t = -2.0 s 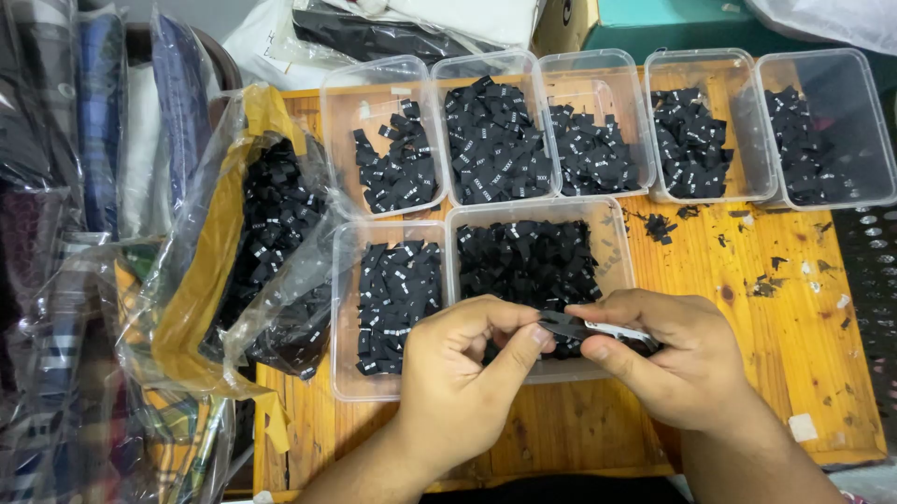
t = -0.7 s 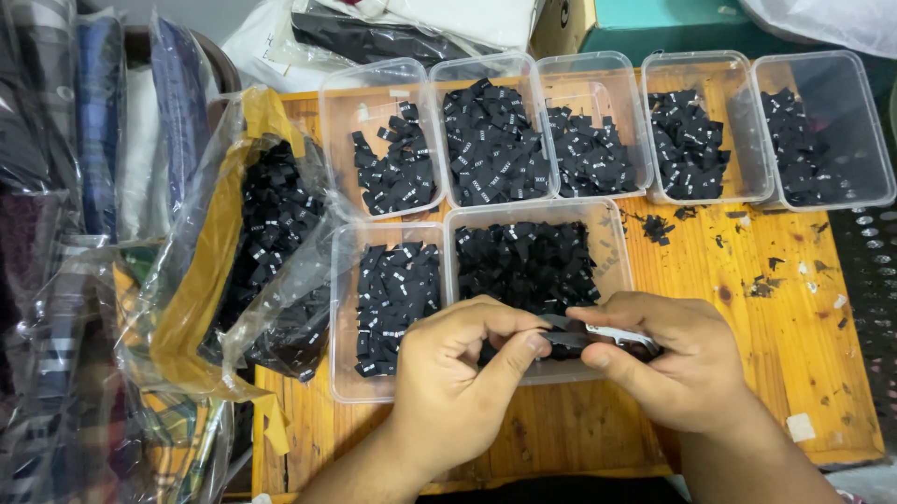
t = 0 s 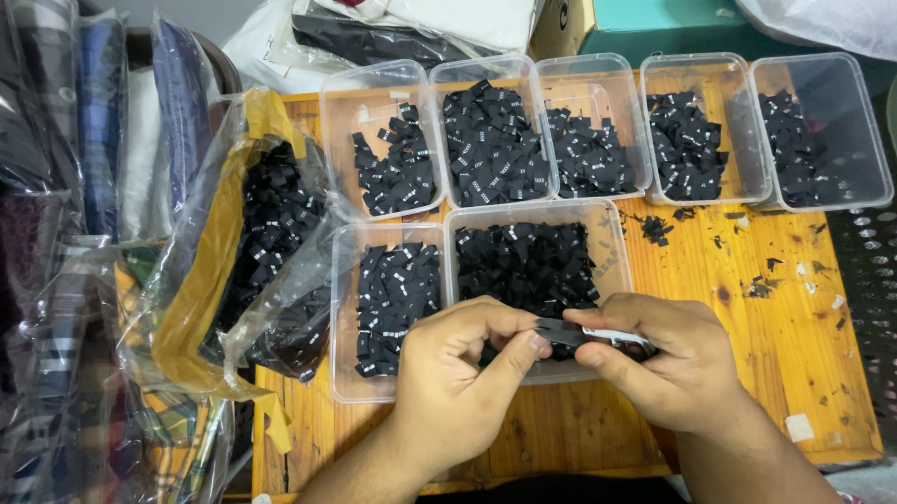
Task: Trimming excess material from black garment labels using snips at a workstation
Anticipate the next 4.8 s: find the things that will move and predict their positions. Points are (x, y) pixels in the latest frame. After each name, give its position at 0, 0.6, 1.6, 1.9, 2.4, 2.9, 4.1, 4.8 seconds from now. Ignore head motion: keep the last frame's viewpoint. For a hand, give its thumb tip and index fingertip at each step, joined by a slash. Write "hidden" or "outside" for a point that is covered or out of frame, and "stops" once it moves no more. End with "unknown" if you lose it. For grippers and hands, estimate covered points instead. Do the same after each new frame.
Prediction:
black thread snips: (591, 333) (593, 336) (630, 281) (631, 308) (615, 330) (597, 312) (566, 336) (607, 310)
small black garment label: (540, 329) (542, 330) hidden hidden (575, 322) (544, 313) (526, 316) (520, 311)
left hand: (539, 330)/(542, 343) (541, 330)/(543, 342) (532, 334)/(566, 293) (539, 353)/(566, 294) (562, 344)/(572, 294) (535, 328)/(519, 319) (525, 329)/(508, 299) (520, 323)/(505, 307)
right hand: (580, 354)/(574, 319) (579, 353)/(576, 322) (652, 294)/(626, 266) (594, 331)/(588, 310) (576, 349)/(590, 354) (610, 323)/(577, 309) (565, 352)/(548, 331) (613, 323)/(579, 318)

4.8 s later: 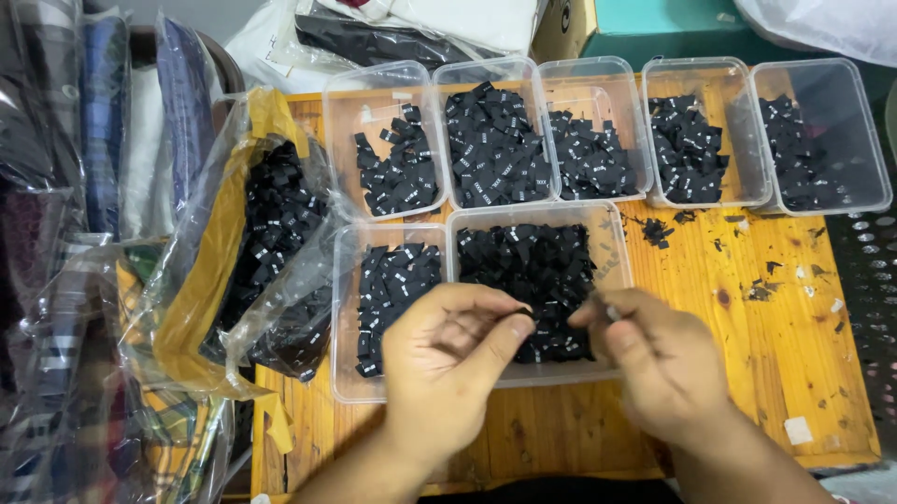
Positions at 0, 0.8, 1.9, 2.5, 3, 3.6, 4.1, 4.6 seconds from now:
black thread snips: (611, 312) (632, 277) (628, 305) (609, 344) (614, 326) (575, 335) (567, 349) (569, 350)
small black garment label: hidden hidden (538, 322) (555, 334) (522, 310) (509, 319) (520, 341) (525, 341)
left hand: (526, 324)/(511, 309) (470, 336)/(493, 310) (525, 321)/(537, 318) (543, 332)/(541, 328) (522, 319)/(511, 313) (504, 324)/(500, 309) (515, 347)/(485, 296) (520, 347)/(490, 300)
right hand: (617, 325)/(583, 320) (637, 302)/(601, 284) (586, 319)/(588, 302) (559, 352)/(558, 320) (580, 337)/(573, 308) (581, 349)/(552, 339) (566, 366)/(541, 347) (564, 367)/(545, 349)

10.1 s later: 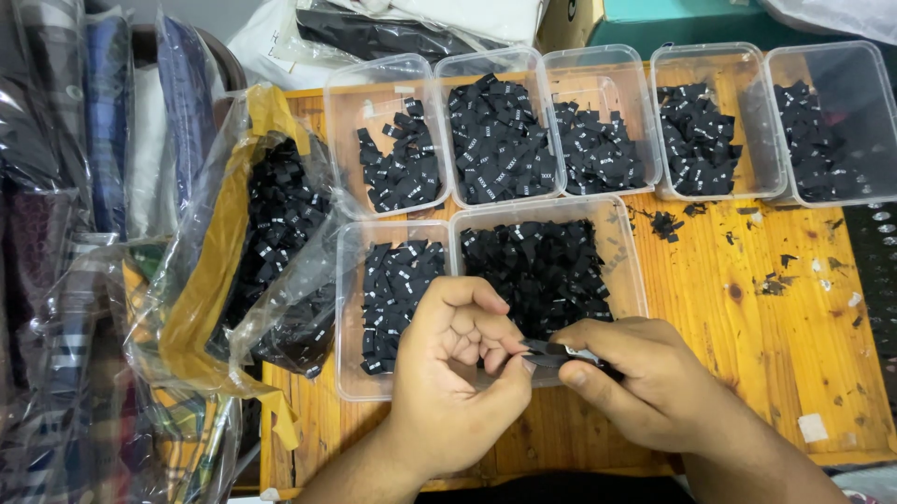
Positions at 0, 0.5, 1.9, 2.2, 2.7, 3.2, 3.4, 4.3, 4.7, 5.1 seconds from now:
black thread snips: (572, 354) (571, 355) (605, 311) (608, 317) (592, 334) (603, 332) (615, 322) (602, 324) (563, 346) (558, 352)
small black garment label: (526, 351) (526, 352) (520, 314) (532, 315) (543, 322) (545, 333) (549, 325) (545, 326) (527, 325) (528, 339)
left hand: (526, 355)/(503, 311) (524, 357)/(501, 316) (523, 326)/(508, 298) (533, 333)/(510, 307) (537, 333)/(521, 314) (537, 333)/(551, 321) (536, 331)/(535, 320) (537, 331)/(536, 328) (519, 330)/(512, 330) (524, 345)/(524, 338)
right hand: (568, 371)/(552, 357) (566, 373)/(551, 356) (616, 321)/(576, 324) (615, 334)/(575, 329) (550, 350)/(556, 345) (560, 350)/(564, 345) (579, 336)/(573, 325) (610, 343)/(564, 326) (577, 371)/(549, 363) (566, 379)/(540, 350)

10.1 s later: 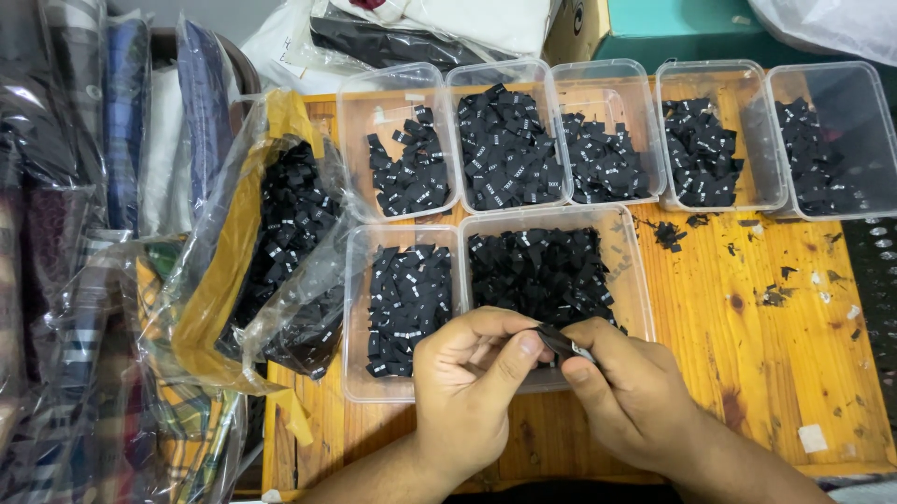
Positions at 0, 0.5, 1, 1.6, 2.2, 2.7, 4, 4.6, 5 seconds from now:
black thread snips: (575, 349) (586, 334) (645, 269) (615, 294) (653, 273) (685, 274) (641, 314) (607, 318) (603, 333)
small black garment label: hidden hidden hidden hidden hidden hidden (571, 314) (530, 331) (539, 325)
left hand: (533, 340)/(536, 329) (526, 337)/(527, 326) (428, 338)/(415, 347) (498, 365)/(494, 366) (520, 372)/(527, 374) (529, 392)/(502, 399) (548, 329)/(540, 317) (537, 334)/(511, 339) (542, 333)/(543, 326)
right hand: (573, 367)/(557, 353) (592, 352)/(575, 343) (662, 289)/(629, 297) (594, 307)/(582, 330) (627, 292)/(609, 264) (660, 283)/(652, 256) (596, 315)/(593, 316) (605, 327)/(569, 310) (600, 347)/(586, 313)

